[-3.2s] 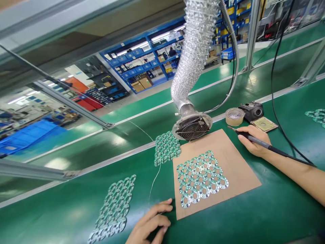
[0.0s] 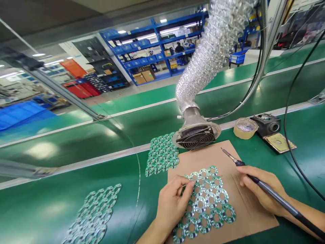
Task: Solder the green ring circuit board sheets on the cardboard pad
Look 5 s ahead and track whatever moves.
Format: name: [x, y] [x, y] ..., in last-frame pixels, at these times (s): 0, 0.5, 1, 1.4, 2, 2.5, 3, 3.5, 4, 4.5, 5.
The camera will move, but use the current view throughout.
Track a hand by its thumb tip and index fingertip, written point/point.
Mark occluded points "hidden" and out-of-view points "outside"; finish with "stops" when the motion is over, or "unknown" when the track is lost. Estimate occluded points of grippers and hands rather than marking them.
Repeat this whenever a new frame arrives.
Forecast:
black soldering iron: [267, 188] [264, 174] [263, 178] [265, 179] [266, 180] [266, 180] [266, 181] [266, 182] [266, 182] [265, 182] [255, 195]
left hand: [191, 182]/[190, 187] [191, 187]/[191, 190] [194, 188]/[194, 190] [195, 190]/[195, 192] [197, 190]/[196, 193] [199, 192]/[198, 195] [200, 195]/[199, 198] [201, 197]/[202, 199] [201, 199]/[202, 201] [202, 199]/[202, 201] [194, 198]/[194, 201]
right hand: [246, 179]/[238, 170] [244, 172]/[237, 167] [244, 177]/[234, 171] [247, 179]/[237, 173] [246, 180]/[236, 174] [247, 181]/[237, 176] [249, 183]/[239, 178] [249, 184]/[238, 178] [248, 184]/[237, 179] [249, 184]/[238, 177] [242, 196]/[230, 183]

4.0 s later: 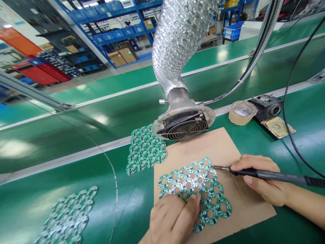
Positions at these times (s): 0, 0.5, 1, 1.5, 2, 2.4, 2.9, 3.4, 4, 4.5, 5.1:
black soldering iron: [268, 175] [267, 175] [255, 191] [253, 193] [263, 185] [267, 183] [272, 185] [271, 187] [273, 188] stops
left hand: [194, 197]/[195, 199] [194, 197]/[195, 200] [186, 196]/[185, 200] [186, 194]/[186, 198] [189, 194]/[189, 198] [195, 192]/[196, 195] [198, 197]/[198, 200] [200, 197]/[200, 198] [201, 197]/[202, 200] [202, 200]/[204, 200] [203, 203]/[206, 201]
right hand: [247, 178]/[235, 172] [248, 177]/[235, 170] [239, 191]/[227, 179] [239, 191]/[224, 180] [248, 187]/[236, 177] [247, 183]/[236, 174] [255, 189]/[244, 179] [255, 190]/[242, 179] [257, 191]/[244, 182] [260, 193]/[247, 185] [260, 195]/[248, 186]

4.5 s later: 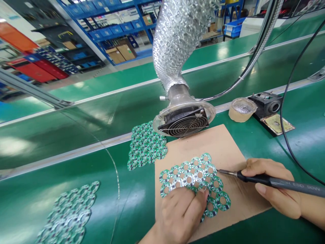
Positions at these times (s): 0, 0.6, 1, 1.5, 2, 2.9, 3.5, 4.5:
black soldering iron: [272, 182] [272, 183] [271, 185] [271, 189] [264, 199] [270, 189] [281, 183] [283, 184]
thin silver solder wire: [118, 179] [118, 180] [118, 180] [119, 181] [117, 182] [117, 183] [130, 181] [131, 182]
left hand: [202, 194]/[204, 194] [203, 196]/[206, 195] [204, 198]/[207, 200] [206, 199]/[209, 198] [198, 195]/[199, 198] [200, 200]/[203, 202] [210, 205]/[214, 211] [213, 202]/[216, 210]
right hand: [258, 186]/[246, 179] [259, 189]/[247, 180] [259, 189]/[245, 182] [260, 193]/[244, 186] [252, 203]/[235, 192] [262, 194]/[248, 183] [259, 183]/[252, 177] [261, 185]/[253, 179]

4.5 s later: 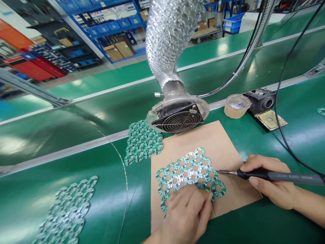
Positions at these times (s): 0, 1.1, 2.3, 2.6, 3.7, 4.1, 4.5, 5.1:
black soldering iron: [272, 176] [272, 177] [268, 194] [263, 207] [275, 192] [285, 195] [285, 196] [286, 198]
green ring circuit board sheet: [189, 182] [189, 182] [188, 181] [189, 182] [188, 186] [188, 189] stops
left hand: [206, 195]/[208, 202] [210, 194]/[212, 201] [202, 196]/[203, 204] [202, 199]/[203, 206] [203, 209]/[207, 215] [214, 207]/[218, 211] [214, 208]/[219, 211] [217, 209]/[221, 211]
right hand: [252, 178]/[244, 173] [253, 180]/[246, 176] [255, 196]/[243, 188] [249, 207]/[236, 198] [259, 194]/[250, 185] [260, 194]/[254, 188] [259, 195]/[253, 191] [264, 198]/[257, 194]

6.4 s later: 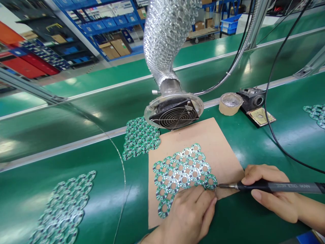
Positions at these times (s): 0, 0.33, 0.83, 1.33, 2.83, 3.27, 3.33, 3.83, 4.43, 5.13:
black soldering iron: [270, 187] [270, 187] [273, 192] [270, 200] [269, 205] [271, 206] [272, 206] [273, 207] [265, 208] [262, 202]
thin silver solder wire: [124, 171] [124, 172] [122, 172] [120, 176] [121, 176] [121, 175] [121, 174] [121, 175] [116, 177] [117, 180]
left hand: [211, 200]/[213, 201] [212, 198]/[213, 201] [201, 204]/[206, 205] [200, 203]/[206, 202] [202, 201]/[210, 197] [208, 197]/[214, 195] [208, 196]/[214, 194] [207, 197]/[211, 196] [190, 207]/[198, 203] [194, 209]/[201, 205]
right hand: [254, 192]/[246, 187] [255, 192]/[246, 187] [259, 197]/[251, 190] [259, 201]/[250, 197] [260, 204]/[249, 200] [260, 206]/[249, 201] [260, 206]/[249, 202] [260, 211]/[250, 206] [253, 209]/[243, 204] [246, 203]/[239, 199]

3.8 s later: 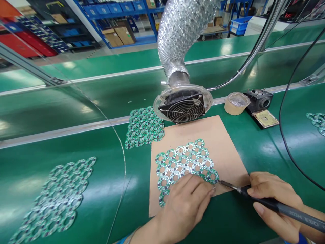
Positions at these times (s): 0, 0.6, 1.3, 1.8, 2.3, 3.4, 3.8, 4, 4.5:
black soldering iron: [273, 204] [267, 203] [263, 198] [263, 197] [263, 195] [248, 219] [251, 213] [260, 198] [260, 199]
thin silver solder wire: [125, 163] [120, 164] [120, 167] [120, 166] [121, 166] [119, 166] [118, 166] [119, 166] [123, 164]
left hand: [208, 191]/[212, 190] [191, 200]/[199, 196] [195, 201]/[202, 198] [196, 200]/[203, 195] [197, 195]/[204, 191] [189, 199]/[194, 198] [189, 198]/[194, 197] [190, 195]/[195, 194] [198, 190]/[202, 189]
right hand: [260, 207]/[252, 201] [255, 204]/[246, 199] [246, 199]/[241, 195] [248, 195]/[242, 191] [246, 192]/[241, 188] [235, 212]/[226, 206] [241, 210]/[232, 204] [248, 195]/[241, 190] [244, 195]/[237, 191]

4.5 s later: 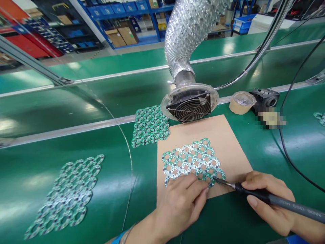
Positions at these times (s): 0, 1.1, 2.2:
black soldering iron: [269, 199] [266, 207] [242, 195]
left hand: [204, 189]/[208, 188] [205, 184]/[209, 183] [201, 194]/[198, 203]
right hand: [252, 195]/[245, 190] [248, 199]/[241, 194] [229, 182]/[218, 184]

